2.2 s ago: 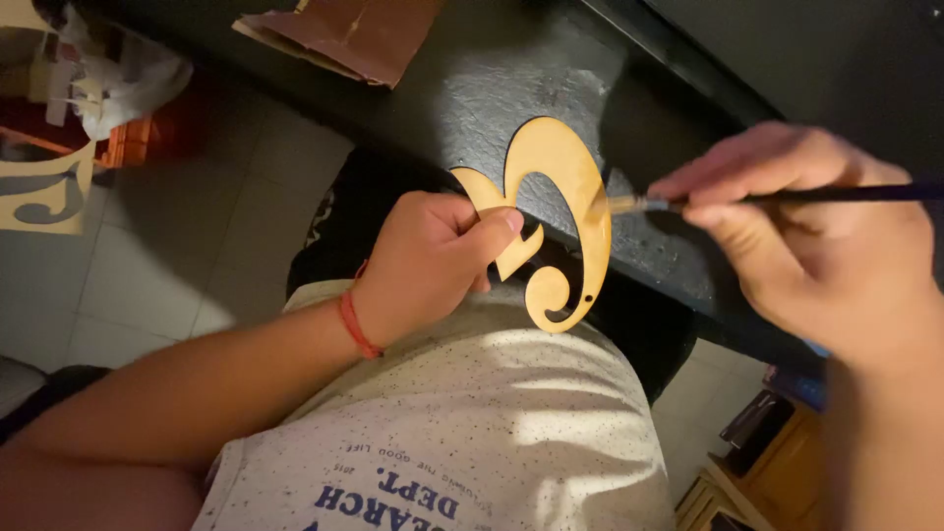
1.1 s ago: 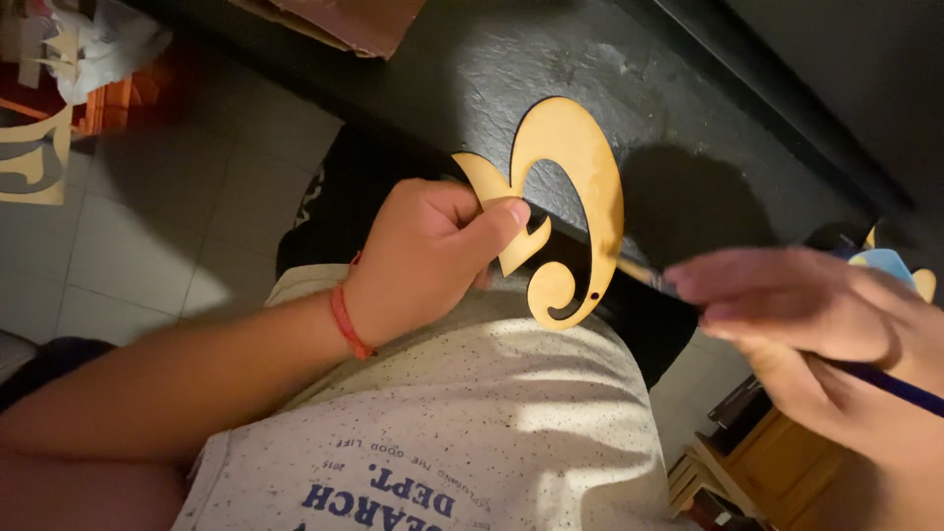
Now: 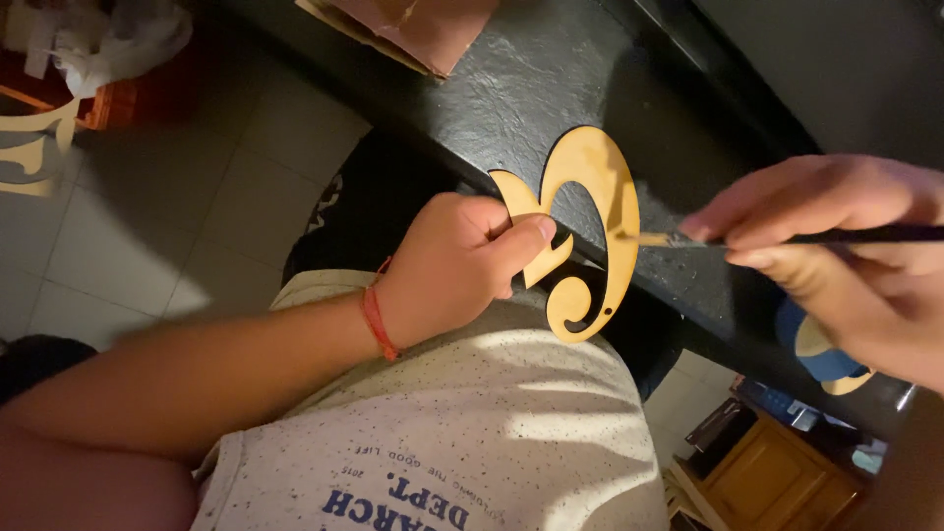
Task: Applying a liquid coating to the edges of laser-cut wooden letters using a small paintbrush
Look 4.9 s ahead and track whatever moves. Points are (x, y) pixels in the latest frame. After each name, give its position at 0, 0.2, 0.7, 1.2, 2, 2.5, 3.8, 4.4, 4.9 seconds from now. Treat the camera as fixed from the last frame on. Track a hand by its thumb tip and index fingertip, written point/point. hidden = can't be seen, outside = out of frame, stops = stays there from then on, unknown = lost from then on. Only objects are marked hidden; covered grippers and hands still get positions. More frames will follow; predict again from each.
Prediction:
wooden letter G: (578, 229) (578, 229) (587, 236) (661, 250) (672, 235) stops
black-handled paintbrush: (789, 236) (781, 191) (818, 266) outside outside outside (912, 499) (932, 516) outside
small blue cup: (823, 347) (823, 347) (823, 347) (823, 347) (823, 347) (853, 366) (826, 345) (840, 353) (841, 356)
left hand: (550, 224)/(477, 265) (550, 224)/(480, 266) (550, 224)/(494, 282) (579, 252)/(557, 327) (766, 437)/(835, 377) (773, 350)/(924, 342) (770, 391)/(879, 301) (755, 375)/(915, 325) (751, 369)/(921, 335)
right hand: (733, 247)/(721, 244) (682, 200)/(689, 206) (736, 251)/(727, 254) outside (925, 419)/(921, 416) (931, 453)/(938, 468) (893, 455)/(902, 469) (917, 467)/(919, 478) outside/(927, 428)

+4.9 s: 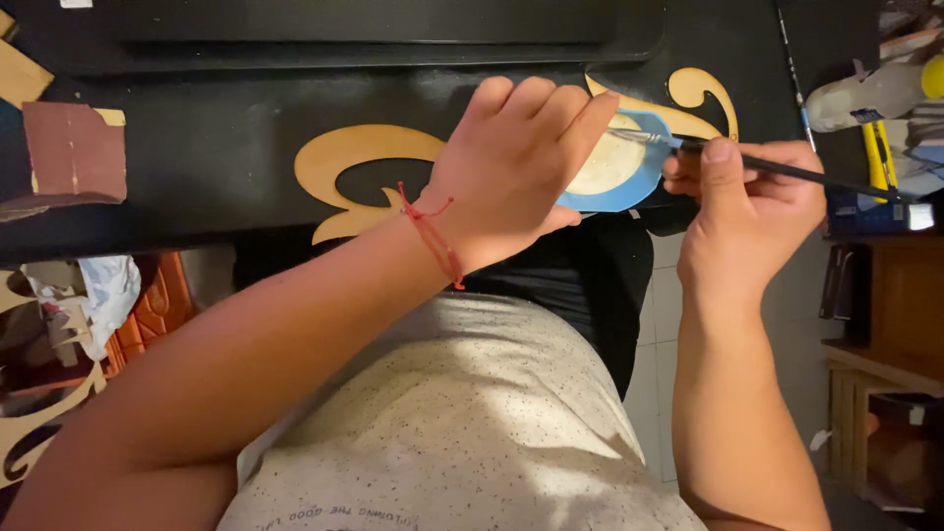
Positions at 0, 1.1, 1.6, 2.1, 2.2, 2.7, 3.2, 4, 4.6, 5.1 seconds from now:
wooden letter G: (363, 177) (363, 177) (363, 177) (363, 177) (372, 175) (384, 173) (389, 172) (376, 182) (371, 188) (367, 194)
black-handled paintbrush: (760, 164) (761, 202) (734, 197) (428, 193) (408, 210) (421, 152) (433, 165) (397, 216) (397, 217) (357, 159)
small blue cup: (612, 159) (607, 148) (598, 130) stops
left hand: (568, 222)/(604, 100) (581, 221)/(582, 97) (541, 151)/(449, 73) (309, 270)/(289, 280) (317, 252)/(318, 285) (325, 229)/(364, 251) (328, 227)/(366, 253) (314, 239)/(363, 257) (327, 240)/(342, 280) (322, 239)/(323, 292)
right hand: (718, 134)/(730, 160) (745, 183)/(750, 196) (744, 211)/(752, 203) (400, 185)/(390, 183) (374, 196)/(366, 194) (394, 163)/(391, 165) (404, 156)/(408, 157) (361, 214)/(359, 214) (349, 216)/(342, 226) (322, 183)/(323, 187)

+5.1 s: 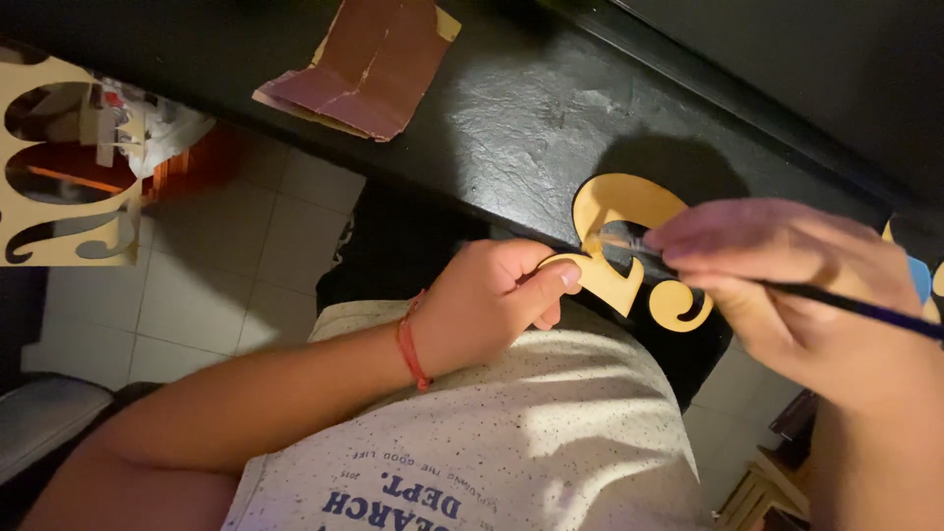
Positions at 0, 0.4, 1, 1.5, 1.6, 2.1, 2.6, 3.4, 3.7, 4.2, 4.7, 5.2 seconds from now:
wooden letter G: (637, 245) (630, 232) (638, 248) (635, 246) (636, 253) (639, 249) (639, 252) (639, 249) (650, 252) (673, 260) (705, 331) (714, 424)
black-handled paintbrush: (774, 285) (745, 354) (784, 255) (768, 286) (784, 279) (807, 236) (844, 255) (874, 279) (903, 283) (757, 460) outside outside
left hand: (573, 271)/(546, 323) (574, 266)/(545, 321) (570, 267)/(539, 323) (572, 266)/(542, 325) (572, 266)/(540, 324) (572, 267)/(542, 325) (571, 267)/(551, 320) (569, 264)/(550, 322) (570, 281)/(552, 328) (586, 308)/(578, 347) (607, 396)/(598, 426) (609, 489)/(594, 514)
right hand: (693, 270)/(676, 265) (671, 285)/(651, 287) (738, 242)/(735, 237) (713, 254)/(702, 262) (720, 250)/(710, 253) (749, 222)/(743, 226) (790, 235)/(780, 242) (819, 260)/(808, 265) outside (715, 404)/(712, 379) (737, 509)/(718, 486) (695, 527)/(675, 494)

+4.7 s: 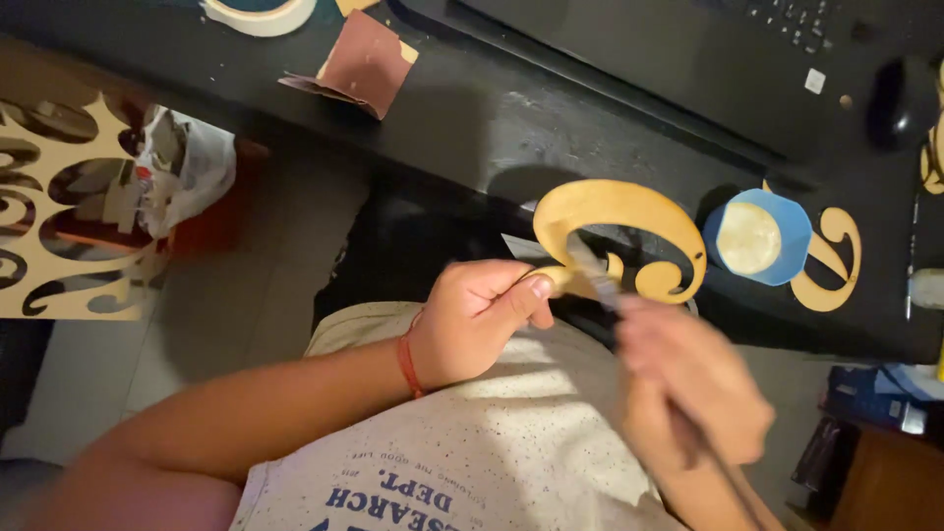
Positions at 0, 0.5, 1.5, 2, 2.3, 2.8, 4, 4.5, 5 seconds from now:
wooden letter G: (617, 239) (636, 320) (641, 337) (640, 337) (640, 346) (646, 349) (634, 328) (618, 318) (627, 337)
black-handled paintbrush: (671, 395) (643, 461) (680, 478) (694, 463) (751, 494) outside (783, 524) (751, 505) (720, 515)
left hand: (544, 282)/(546, 324) (555, 357)/(550, 395) (559, 369)/(548, 406) (559, 370)/(548, 406) (560, 370)/(547, 407) (564, 371)/(550, 405) (562, 362)/(551, 394) (555, 362)/(541, 394) (555, 361)/(545, 399)
right hand: (652, 348)/(638, 341) (651, 428)/(628, 397) (678, 455)/(648, 417) (683, 469)/(669, 429) (698, 456)/(686, 438) (714, 477)/(706, 462) (705, 488)/(709, 465) (693, 444)/(686, 429) (676, 448)/(661, 464)

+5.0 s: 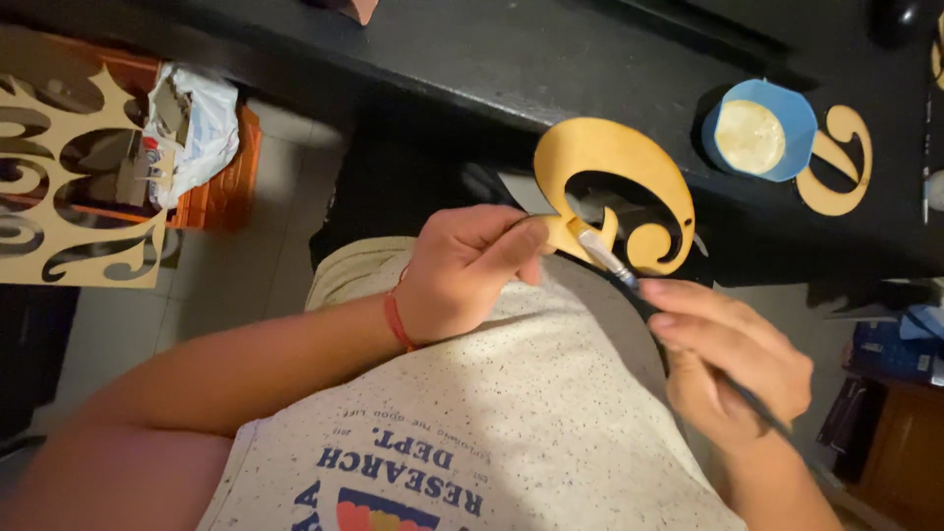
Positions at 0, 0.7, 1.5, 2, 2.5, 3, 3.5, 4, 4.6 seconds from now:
wooden letter G: (612, 193) (626, 200) (626, 110) (825, 67) (821, 65) (789, 56) (777, 54) (733, 98) (751, 108)
black-handled paintbrush: (715, 369) (803, 325) (941, 177) (930, 164) (925, 172) outside (894, 182) outside (921, 300)
left hand: (540, 223)/(535, 273) (540, 227)/(541, 274) (551, 149)/(566, 176) (731, 108)/(745, 121) (724, 109)/(737, 127) (701, 109)/(716, 125) (689, 109)/(704, 125) (656, 142)/(673, 154) (649, 157)/(665, 166)
right hand: (669, 313)/(655, 328) (782, 313)/(767, 304) (907, 168)/(900, 158) (866, 148)/(863, 150) (909, 150)/(883, 165) outside/(922, 179) outside/(918, 184) outside (878, 259)/(891, 269)

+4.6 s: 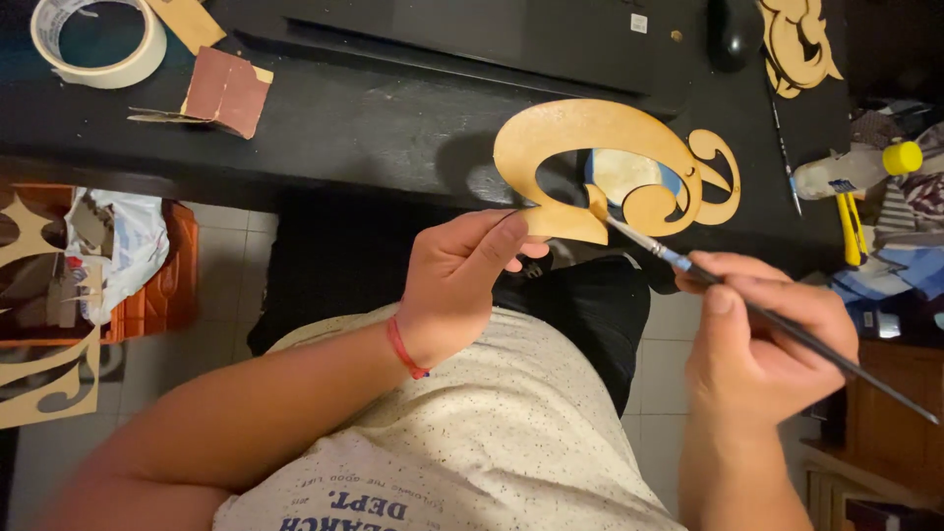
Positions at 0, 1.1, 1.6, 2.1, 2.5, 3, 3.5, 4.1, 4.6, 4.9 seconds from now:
wooden letter G: (593, 168) (601, 219) (594, 217) (600, 219) (602, 216) (597, 217) (595, 217) (580, 182) (453, 165) (456, 158)
black-handled paintbrush: (764, 311) (771, 299) (759, 380) (760, 378) (776, 302) (762, 394) (758, 412) (784, 342) (671, 349) (652, 311)
left hand: (518, 223)/(541, 224) (513, 255)/(534, 260) (507, 252)/(529, 258) (508, 250)/(534, 257) (511, 257)/(536, 259) (504, 253)/(530, 260) (500, 253)/(525, 261) (486, 239)/(513, 242) (399, 221)/(433, 218) (442, 222)/(475, 220)
right hand: (723, 282)/(738, 287) (769, 315)/(788, 300) (712, 372)/(727, 358) (734, 377)/(746, 361) (780, 323)/(784, 306) (756, 405)/(750, 392) (752, 422)/(746, 401) (825, 411)/(849, 368) (655, 353)/(672, 335) (618, 294)/(626, 285)

